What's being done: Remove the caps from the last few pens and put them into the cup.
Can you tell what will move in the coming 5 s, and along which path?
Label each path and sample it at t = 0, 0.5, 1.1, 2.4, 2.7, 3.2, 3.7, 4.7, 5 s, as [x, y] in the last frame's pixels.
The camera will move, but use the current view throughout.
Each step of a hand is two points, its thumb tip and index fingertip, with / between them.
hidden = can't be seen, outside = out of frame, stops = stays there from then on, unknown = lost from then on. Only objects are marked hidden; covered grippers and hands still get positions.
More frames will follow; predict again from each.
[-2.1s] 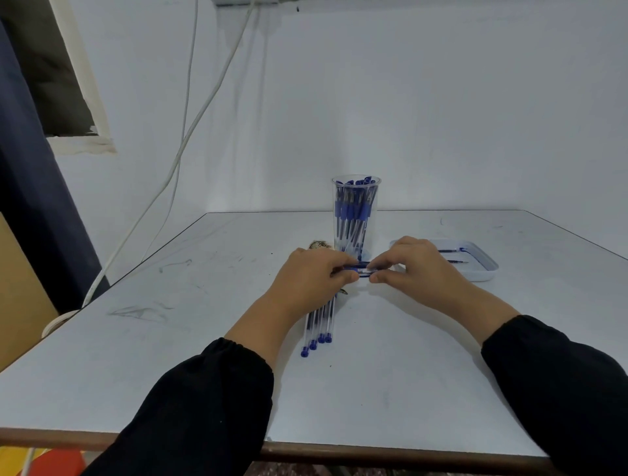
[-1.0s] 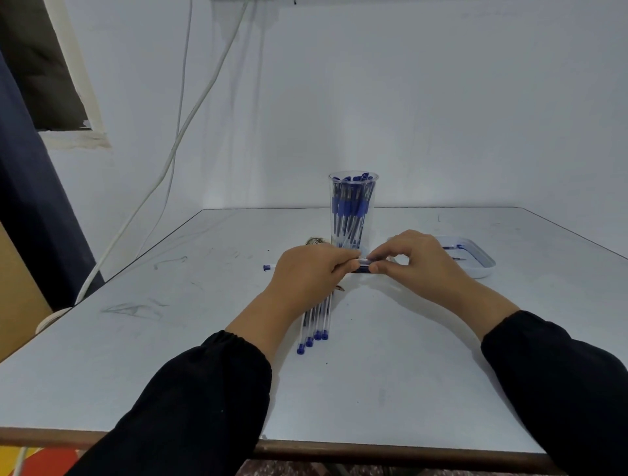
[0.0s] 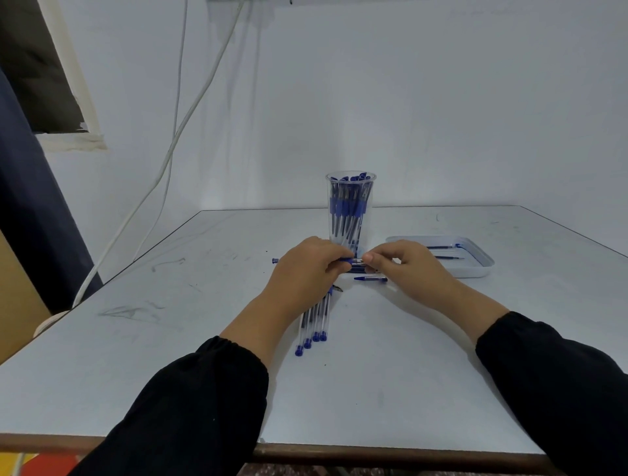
clear pen with blue grip: [318, 261] [319, 263] [319, 262] [311, 263] [313, 263] [316, 263] [318, 262] [294, 246] [296, 246]
small pen tip cone: [360, 261] [362, 262] [361, 261] [382, 265] [384, 281] [388, 285] stops
left hand: [346, 258]/[353, 253] [350, 256]/[354, 257] [351, 255]/[355, 256] [340, 252]/[345, 253] [342, 254]/[343, 258] [339, 255]/[348, 254] [343, 256]/[350, 254] [318, 238]/[326, 234] [320, 240]/[328, 235]
right hand: [362, 252]/[359, 267] [363, 266]/[363, 256] [360, 254]/[358, 263] [388, 264]/[376, 269] [387, 276]/[380, 277] [379, 258]/[375, 259] [370, 261]/[365, 260] [383, 239]/[377, 242] [377, 243]/[369, 244]

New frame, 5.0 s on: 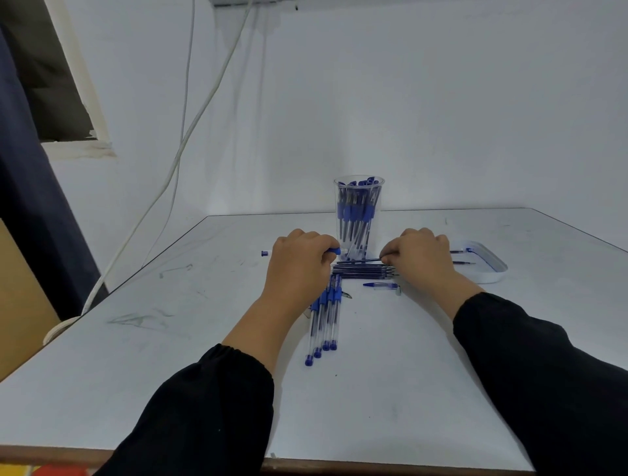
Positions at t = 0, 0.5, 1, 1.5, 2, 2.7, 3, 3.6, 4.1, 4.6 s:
clear pen with blue grip: [304, 252] [306, 254] [318, 262] [318, 262] [312, 257] [311, 257] [311, 258] [314, 260] [300, 253] [305, 254]
blue ink refill: [458, 263] [458, 263] [458, 263] [438, 259] [409, 242] [394, 247] [394, 246] [386, 249] [377, 248] [364, 252]
left hand: [329, 246]/[337, 240] [330, 245]/[339, 241] [343, 256]/[352, 252] [343, 256]/[351, 251] [339, 248]/[344, 239] [336, 250]/[341, 240] [336, 249]/[341, 239] [339, 250]/[343, 240] [323, 243]/[330, 237] [329, 246]/[335, 239]
right hand: [386, 249]/[378, 249] [389, 248]/[379, 249] [437, 250]/[426, 251] [447, 257]/[436, 262] [403, 233]/[393, 237] [393, 235]/[382, 242] [394, 234]/[384, 241] [381, 241]/[373, 245] [400, 241]/[395, 236] [386, 247]/[375, 245]

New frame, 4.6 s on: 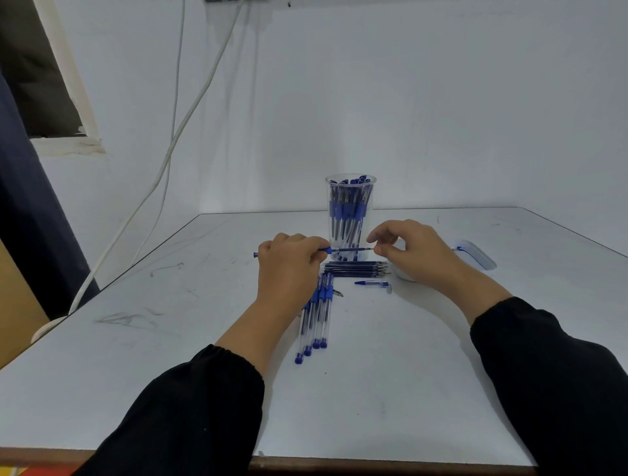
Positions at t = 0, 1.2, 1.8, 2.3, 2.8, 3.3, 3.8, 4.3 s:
clear pen with blue grip: [296, 252] [305, 255] [306, 256] [309, 255] stops
small pen tip cone: [389, 290] [378, 274] [360, 254] [354, 253] stops
left hand: [320, 244]/[327, 237] [328, 248]/[335, 238] [329, 248]/[336, 239] [334, 249]/[339, 240] [335, 247]/[340, 238] [337, 250]/[342, 242] stops
right hand: [376, 245]/[366, 243] [379, 276]/[376, 273] [360, 259]/[364, 250] [355, 256]/[355, 253] [353, 260]/[351, 251] [351, 253]/[351, 253] [354, 240]/[352, 262] [353, 249]/[353, 258]

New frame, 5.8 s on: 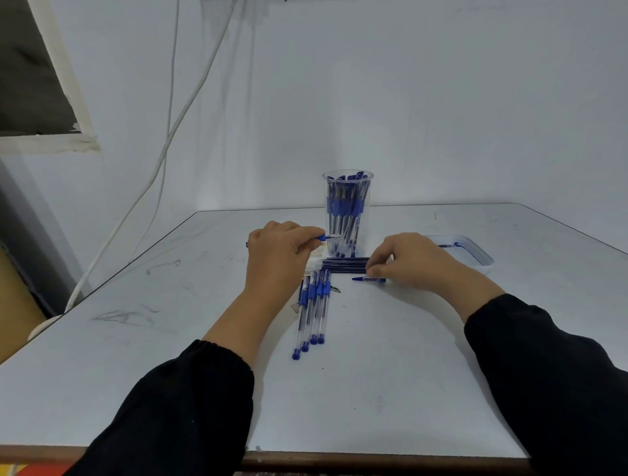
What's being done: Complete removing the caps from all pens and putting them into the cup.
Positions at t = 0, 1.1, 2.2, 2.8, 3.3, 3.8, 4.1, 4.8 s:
clear pen with blue grip: [292, 240] [307, 255] [314, 256] [314, 256] [314, 256] [315, 255] [314, 252] [396, 168]
pen cap with blue clip: [369, 280] [359, 254] [352, 253] [356, 253] [356, 254] [356, 252] [355, 250] [434, 156]
left hand: [315, 234]/[320, 226] [332, 249]/[336, 238] [343, 246]/[341, 232] [350, 247]/[349, 245] [348, 250]/[345, 252] [347, 249]/[344, 251] [346, 247]/[342, 249] [333, 220]/[320, 201]
right hand: [368, 272]/[366, 273] [354, 259]/[353, 249] [357, 263]/[358, 252] [359, 267]/[360, 255] [360, 267]/[360, 256] [360, 265]/[360, 254] [358, 263]/[360, 252] [435, 161]/[441, 150]

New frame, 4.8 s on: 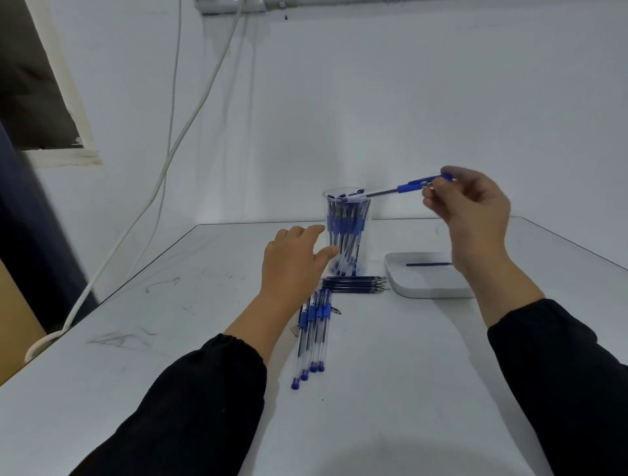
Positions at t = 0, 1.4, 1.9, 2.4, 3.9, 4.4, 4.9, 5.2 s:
clear pen with blue grip: [325, 328] [325, 328] [325, 328] [334, 328] [314, 287] [312, 290] [298, 288] [293, 283]
pen cap with blue clip: hidden hidden hidden [335, 300] [357, 289] [359, 290] [360, 288] [361, 304]
left hand: [333, 241]/[320, 220] [349, 232]/[325, 212] [309, 267]/[314, 252] [303, 268]/[308, 253] [349, 283]/[348, 278] [353, 284]/[341, 294] [340, 274]/[346, 260] [326, 269]/[334, 256]
right hand: [436, 183]/[442, 173] [365, 188]/[366, 185] [347, 286]/[335, 286] [341, 316]/[325, 312] [352, 289]/[349, 282] [356, 292]/[352, 287] [362, 286]/[359, 281] [365, 293]/[362, 289]

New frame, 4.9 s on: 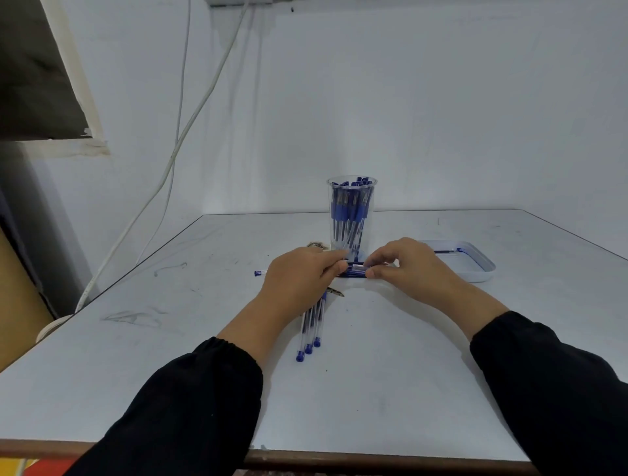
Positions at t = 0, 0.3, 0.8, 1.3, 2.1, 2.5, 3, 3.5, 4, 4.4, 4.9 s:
clear pen with blue grip: [302, 270] [298, 266] [312, 264] [314, 264] [314, 265] [314, 264] [313, 264] [313, 264] [312, 264] [306, 263] [307, 265]
pen cap with blue clip: [362, 271] [364, 287] stops
small pen tip cone: hidden hidden [354, 263] [354, 264] [356, 265] [355, 264] [357, 264] [356, 263] [356, 263] [381, 269] [383, 284]
left hand: [344, 257]/[349, 244] [330, 252]/[338, 240] [336, 262]/[346, 254] [342, 259]/[347, 255] [341, 259]/[347, 256] [341, 259]/[347, 258] [341, 258]/[346, 254] [340, 258]/[345, 254] [340, 257]/[345, 253] [333, 253]/[338, 252] [335, 256]/[338, 255]
right hand: [365, 269]/[362, 264] [368, 277]/[365, 273] [355, 253]/[358, 273] [351, 262]/[351, 268] [351, 269]/[352, 264] [352, 264]/[352, 268] [352, 267]/[353, 262] [353, 262]/[353, 261] [359, 263]/[357, 259] [386, 266]/[376, 265] [385, 282]/[377, 274]

